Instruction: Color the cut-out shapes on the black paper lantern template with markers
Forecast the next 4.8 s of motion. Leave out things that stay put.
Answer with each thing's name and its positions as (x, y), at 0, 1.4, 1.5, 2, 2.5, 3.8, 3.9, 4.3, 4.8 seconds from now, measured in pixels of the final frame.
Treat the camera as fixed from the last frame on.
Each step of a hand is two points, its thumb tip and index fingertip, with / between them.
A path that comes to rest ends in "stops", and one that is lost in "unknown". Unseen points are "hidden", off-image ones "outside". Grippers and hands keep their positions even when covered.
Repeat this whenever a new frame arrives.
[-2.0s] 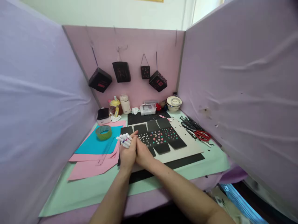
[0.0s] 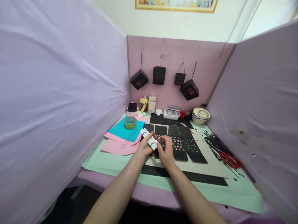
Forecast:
bundle of white markers: (149, 139) (151, 140) (151, 140) (154, 140) (150, 136) (189, 168) (188, 166) (185, 165) (186, 165)
white marker with purple tip: hidden hidden hidden (161, 141) (169, 136) (197, 138) (194, 139) (191, 142) (191, 142)
left hand: (154, 133)/(154, 133) (157, 135)/(155, 139) (157, 134)/(156, 139) (157, 132)/(158, 137) (158, 133)/(157, 131) (183, 161)/(184, 163) (183, 160)/(183, 162) stops
right hand: (160, 144)/(160, 138) (157, 146)/(156, 144) (157, 146)/(156, 144) (162, 142)/(159, 140) (179, 137)/(177, 136) (193, 135)/(195, 137) (188, 138)/(189, 140) (187, 142)/(186, 145) (186, 142)/(185, 144)

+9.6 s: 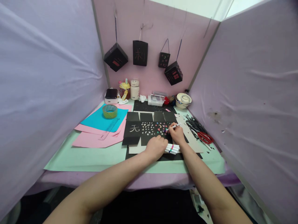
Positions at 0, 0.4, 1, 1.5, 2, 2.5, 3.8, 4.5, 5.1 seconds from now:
white marker with purple tip: (173, 127) (173, 127) (173, 127) (173, 127) (173, 127) (173, 127) (173, 127) (183, 125) (174, 129)
right hand: (171, 127)/(170, 130) (170, 127)/(169, 129) (170, 127)/(169, 130) (170, 126)/(169, 129) (170, 127)/(170, 130) (170, 127)/(169, 130) (171, 126)/(170, 129) (179, 124)/(177, 125) (172, 130)/(169, 131)

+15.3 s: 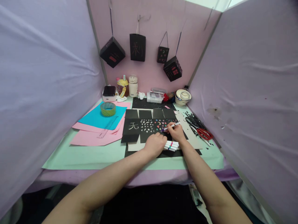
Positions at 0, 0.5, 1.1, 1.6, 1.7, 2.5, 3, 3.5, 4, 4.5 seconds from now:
bundle of white markers: (167, 145) (167, 145) (167, 145) (167, 145) (167, 145) (153, 125) (143, 128) (148, 132) stops
white marker with purple tip: (172, 126) (172, 126) (173, 126) (175, 125) (177, 125) (181, 123) (172, 123) stops
left hand: (165, 142)/(163, 142) (165, 142)/(163, 142) (164, 142)/(163, 143) (164, 142)/(163, 143) (164, 142)/(163, 143) (155, 127)/(153, 127) (152, 124)/(151, 127) (157, 129)/(155, 129) stops
right hand: (168, 126)/(167, 129) (169, 126)/(167, 129) (170, 126)/(167, 129) (172, 124)/(169, 127) (174, 123)/(171, 125) (178, 121)/(174, 123) (169, 122)/(166, 124) (167, 123)/(166, 127) stops

